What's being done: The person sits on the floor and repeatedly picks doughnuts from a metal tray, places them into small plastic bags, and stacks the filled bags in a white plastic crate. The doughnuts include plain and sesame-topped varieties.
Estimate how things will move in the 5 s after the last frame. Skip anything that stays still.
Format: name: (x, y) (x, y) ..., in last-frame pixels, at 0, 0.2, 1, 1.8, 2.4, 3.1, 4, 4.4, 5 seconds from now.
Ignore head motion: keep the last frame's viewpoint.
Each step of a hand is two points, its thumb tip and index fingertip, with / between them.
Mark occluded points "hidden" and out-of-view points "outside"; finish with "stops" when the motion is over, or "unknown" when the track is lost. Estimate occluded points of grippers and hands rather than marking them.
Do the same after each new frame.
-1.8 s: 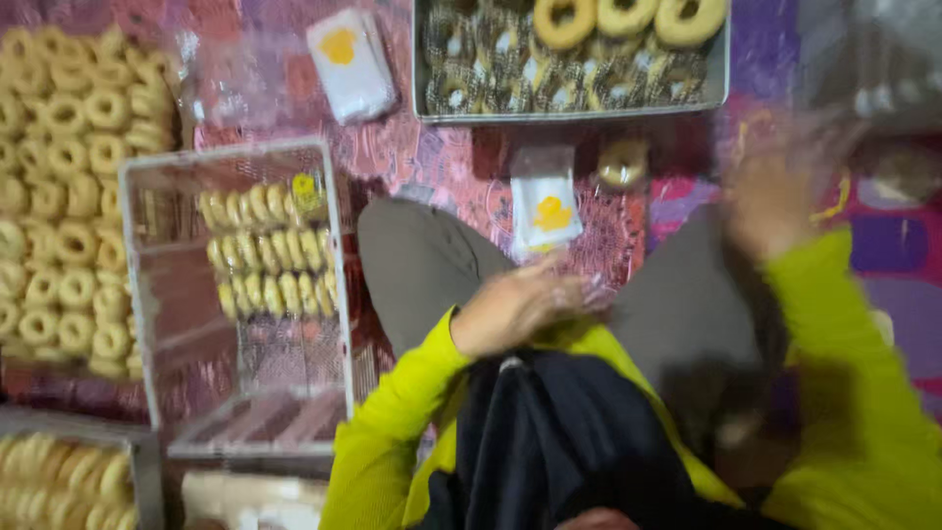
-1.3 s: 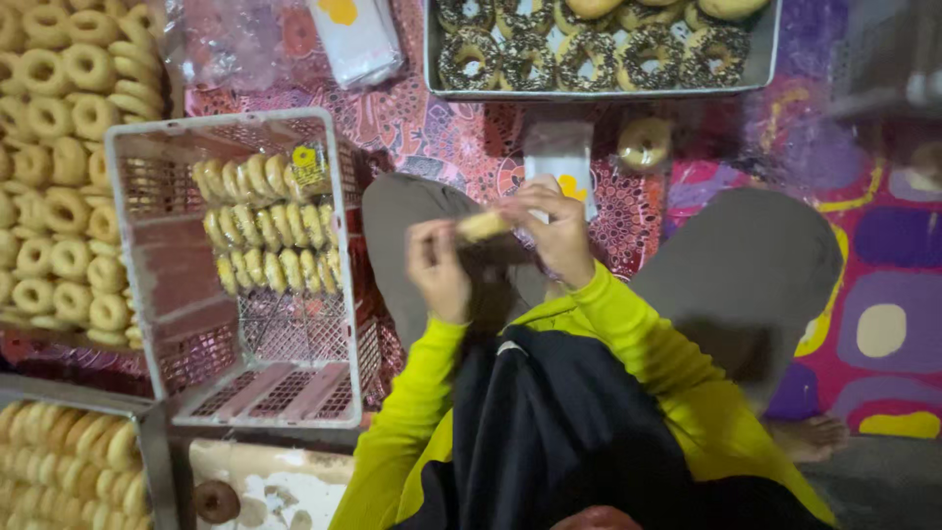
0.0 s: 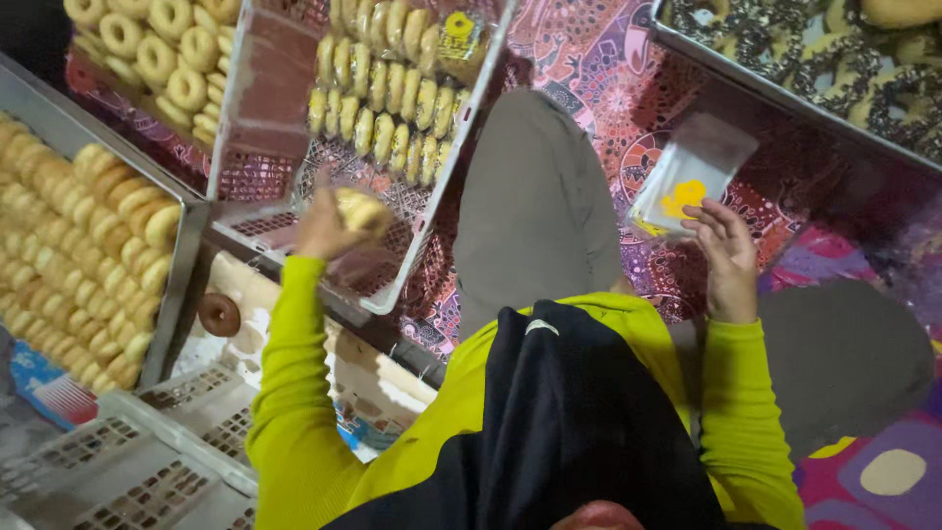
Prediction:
doughnut in a clear bag: (362, 212) (398, 204) (410, 198) stops
sprinkle-topped doughnut: hidden hidden hidden outside (833, 206) (765, 164) (648, 169) (609, 170) hidden
small clear bag with yellow logo: (689, 180) (689, 180) (680, 179) (678, 170) (751, 132) (772, 167) (655, 169) (613, 170) hidden
left hand: (374, 231)/(316, 163) (421, 214)/(368, 177) (668, 177)/(662, 136) (639, 139)/(653, 140) (721, 85)/(765, 81) (758, 161)/(780, 156) (702, 310)/(719, 310) (579, 199)/(577, 195) (672, 195)/(674, 130)
right hand: (702, 228)/(705, 202) (697, 236)/(696, 216) (699, 179)/(715, 179) (682, 235)/(712, 180) (797, 233)/outside (780, 217)/(912, 190) (681, 317)/(675, 277) (644, 204)/(639, 195) (771, 174)/(780, 185)

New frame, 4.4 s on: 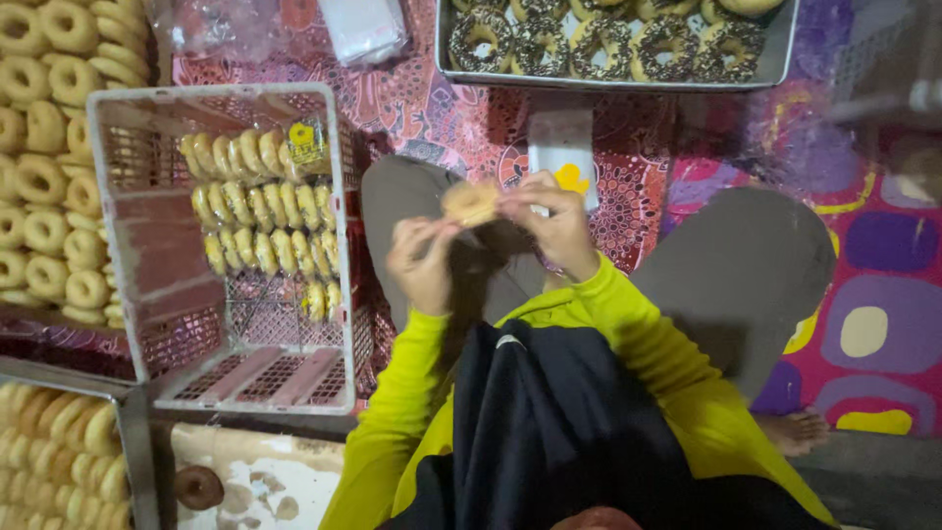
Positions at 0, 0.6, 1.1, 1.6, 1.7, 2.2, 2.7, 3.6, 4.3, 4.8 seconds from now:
sprinkle-topped doughnut: outside outside outside outside outside (623, 180) (579, 140) hidden (480, 248) hidden
small clear bag with yellow logo: (562, 155) (562, 155) (551, 163) (513, 107) (518, 104) (547, 129) (591, 155) hidden (480, 245) hidden
small clear bag with yellow logo: hidden hidden hidden (565, 162) (565, 162) (565, 162) (565, 162) (565, 162) (565, 162) (557, 188)
left hand: (457, 238)/(455, 235) (547, 193)/(522, 140) (530, 184)/(498, 144) (469, 113)/(504, 97) (476, 109)/(515, 88) (503, 122)/(546, 102) (558, 151)/(565, 134) (597, 311)/(621, 302) (464, 276)/(459, 260) (547, 200)/(528, 147)
right hand: (514, 218)/(507, 212) (619, 141)/(631, 146) (539, 189)/(541, 173) unknown

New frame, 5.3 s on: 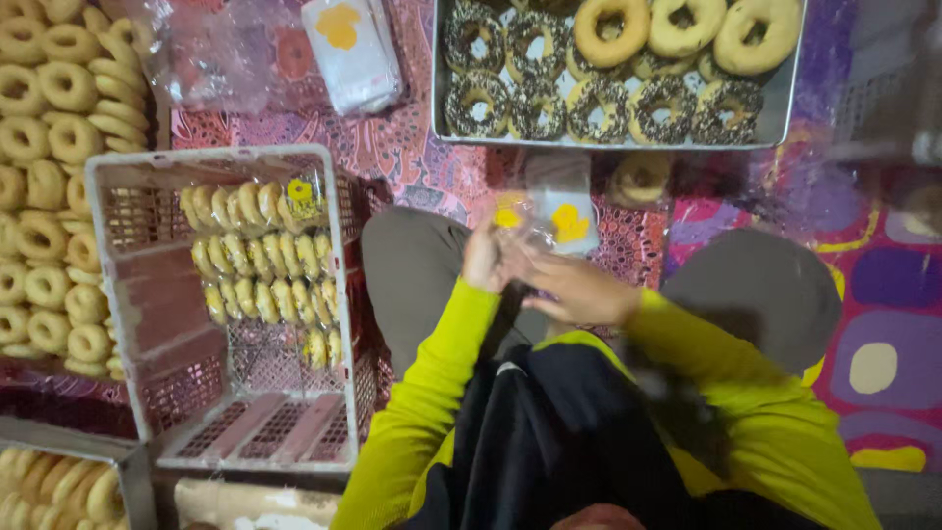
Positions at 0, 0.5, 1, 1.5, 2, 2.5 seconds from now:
golden doughnut with sprinkled top: (611, 28) (625, 203) (560, 225) (615, 364) (555, 362) (518, 259)
small clear bag with yellow logo: (517, 225) (515, 213) (575, 265) (641, 427) (589, 416) (534, 266)
left hand: (479, 198)/(503, 190) (478, 180)/(515, 159) (576, 230)/(586, 216) (595, 311)/(611, 299) (523, 294)/(542, 294) (493, 283)/(483, 271)
right hand: (540, 281)/(521, 267) (646, 197)/(626, 169) (594, 270)/(622, 222) (632, 307)/(632, 290) (553, 309)/(541, 304) (540, 268)/(542, 255)

